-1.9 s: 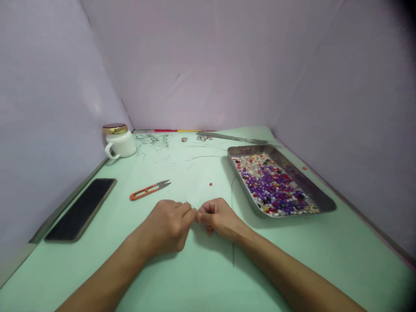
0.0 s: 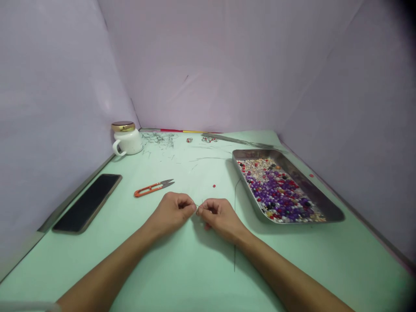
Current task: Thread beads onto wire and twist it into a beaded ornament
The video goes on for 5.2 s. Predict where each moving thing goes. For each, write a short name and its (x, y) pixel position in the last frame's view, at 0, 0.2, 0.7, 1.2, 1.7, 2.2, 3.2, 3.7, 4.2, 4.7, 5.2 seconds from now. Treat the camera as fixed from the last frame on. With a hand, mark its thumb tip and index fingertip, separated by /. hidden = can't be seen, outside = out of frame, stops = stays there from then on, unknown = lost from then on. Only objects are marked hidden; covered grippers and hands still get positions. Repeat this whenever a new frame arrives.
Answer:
left hand: (194, 208)/(194, 215) (194, 209)/(194, 216) (190, 213)/(190, 221) (193, 205)/(196, 202) (193, 203)/(195, 210) (189, 202)/(191, 211) (190, 212)/(193, 219) (188, 210)/(195, 215) (197, 204)/(200, 211) (180, 198)/(184, 204) (189, 218)/(190, 226)
right hand: (198, 211)/(202, 217) (198, 212)/(199, 218) (200, 215)/(200, 223) (201, 208)/(201, 211) (199, 208)/(198, 212) (197, 207)/(197, 210) (201, 211)/(202, 214) (199, 216)/(200, 220) (202, 203)/(201, 209) (202, 214)/(196, 214) (199, 219)/(194, 220)

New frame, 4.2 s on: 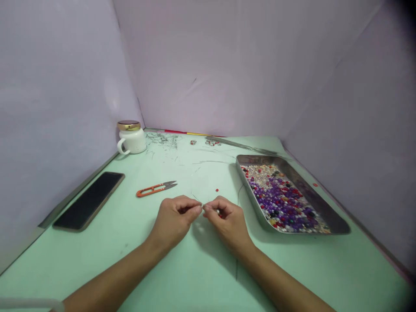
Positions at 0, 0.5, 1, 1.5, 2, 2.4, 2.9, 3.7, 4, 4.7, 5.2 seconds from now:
beaded wire ornament: (203, 207) (202, 217) (199, 221) (200, 221) (202, 218) (202, 216) (203, 220) (202, 201) (206, 204) (205, 203) (206, 209)
left hand: (200, 208)/(203, 215) (184, 200)/(188, 207) (192, 221)/(192, 230) (191, 222)/(193, 229) (194, 219)/(196, 225) (194, 216)/(195, 223) (196, 206)/(197, 215) (197, 211)/(194, 215) (201, 218)/(198, 221) (203, 219)/(196, 224) (205, 216)/(203, 223)
right hand: (206, 207)/(205, 213) (206, 218)/(199, 218) (202, 223)/(197, 224) (202, 223)/(198, 223) (205, 220)/(200, 220) (206, 219)/(200, 219) (208, 223)/(203, 225) (208, 219)/(204, 197) (202, 211)/(203, 211) (210, 204)/(202, 200) (208, 206)/(209, 209)

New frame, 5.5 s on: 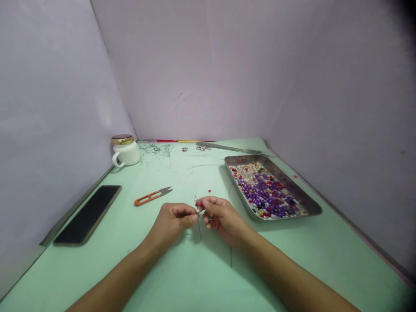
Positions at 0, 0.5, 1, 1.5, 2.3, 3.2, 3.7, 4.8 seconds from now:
beaded wire ornament: (198, 207) (194, 206) (194, 206) (193, 207) (188, 205) (188, 204) (191, 206) (188, 206)
left hand: (199, 217)/(198, 221) (196, 215)/(195, 221) (193, 213)/(192, 218) (194, 215)/(191, 218) (191, 211)/(186, 217) (191, 210)/(186, 216) (190, 210)/(187, 220) (189, 212)/(186, 216)
right hand: (201, 201)/(199, 206) (193, 213)/(195, 210) (193, 213)/(194, 210) (197, 215)/(194, 211) (202, 205)/(197, 196) (197, 210)/(197, 215) (196, 211)/(197, 213) (199, 208)/(194, 213)

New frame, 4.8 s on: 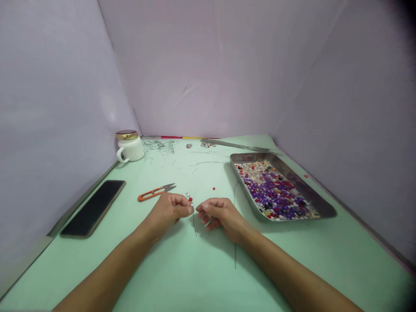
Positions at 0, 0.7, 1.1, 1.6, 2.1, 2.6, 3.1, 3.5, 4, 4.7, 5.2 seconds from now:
left hand: (193, 210)/(189, 214) (195, 213)/(192, 217) (195, 209)/(193, 215) (195, 209)/(190, 214) (193, 207)/(189, 211) (192, 207)/(188, 211) (194, 205)/(187, 211) (198, 208)/(193, 213) (195, 199)/(191, 205) (198, 205)/(190, 213) (193, 204)/(189, 209)
right hand: (202, 206)/(198, 211) (208, 213)/(202, 223) (207, 210)/(200, 215) (204, 211)/(199, 216) (201, 215)/(197, 215) (203, 216)/(202, 216) (211, 198)/(209, 193) (231, 143)/(230, 144) (233, 140)/(233, 143) (246, 171)/(242, 172) (221, 192)/(216, 194)

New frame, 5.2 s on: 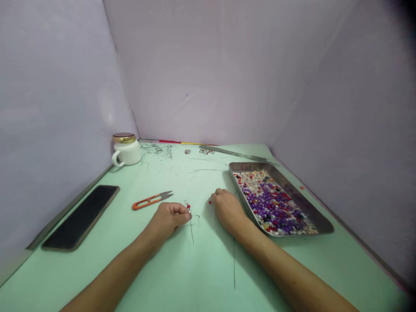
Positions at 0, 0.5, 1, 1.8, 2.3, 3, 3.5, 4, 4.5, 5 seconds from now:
beaded wire ornament: (189, 211) (190, 212) (179, 198) (182, 202) (183, 203) (189, 216) (197, 222) (201, 221) (199, 223) (198, 220)
red bead: (210, 202) (206, 208) (201, 218) (198, 224) (199, 224) (195, 224) (200, 230) (203, 227) (234, 267) outside
left hand: (192, 216)/(187, 221) (192, 217)/(188, 223) (182, 201)/(180, 208) (182, 207)/(184, 210) (184, 210)/(185, 213) (188, 216)/(187, 219) (198, 226)/(193, 231) (201, 227)/(203, 233) (201, 228)/(198, 235) (201, 225)/(198, 233)
right hand: (219, 202)/(214, 204) (217, 216)/(207, 218) (202, 222)/(202, 218) (200, 224)/(196, 226) (200, 225)/(197, 229) (209, 212)/(202, 228) (203, 233)/(197, 221) (206, 226)/(204, 229) (203, 229)/(199, 231) (228, 225)/(221, 226)

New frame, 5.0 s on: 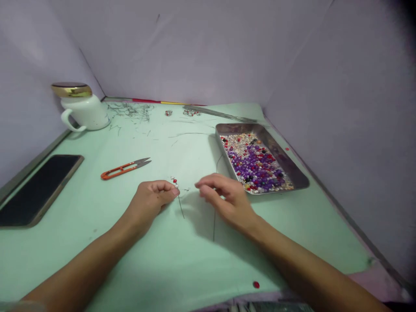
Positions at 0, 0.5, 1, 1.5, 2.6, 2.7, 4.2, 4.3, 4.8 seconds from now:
beaded wire ornament: (176, 185) (178, 186) (154, 167) (156, 170) (155, 173) (155, 173) (165, 182) (167, 184) (178, 194)
red bead: (256, 284) (208, 226) (175, 187) (176, 197) (181, 191) (180, 191) (173, 195) (171, 195) (178, 200)
left hand: (179, 190)/(176, 198) (180, 192)/(176, 201) (158, 169)/(156, 178) (159, 175)/(159, 182) (158, 179)/(159, 187) (159, 180)/(160, 186) (166, 181)/(162, 188) (167, 184)/(163, 189) (179, 195)/(171, 203)
right hand: (207, 189)/(199, 191) (258, 289)/(259, 300) (180, 184)/(175, 183) (178, 199)/(175, 193) (183, 192)/(179, 188) (184, 191)/(178, 189) (194, 183)/(176, 202) (191, 191)/(183, 193) (184, 202)/(178, 193)

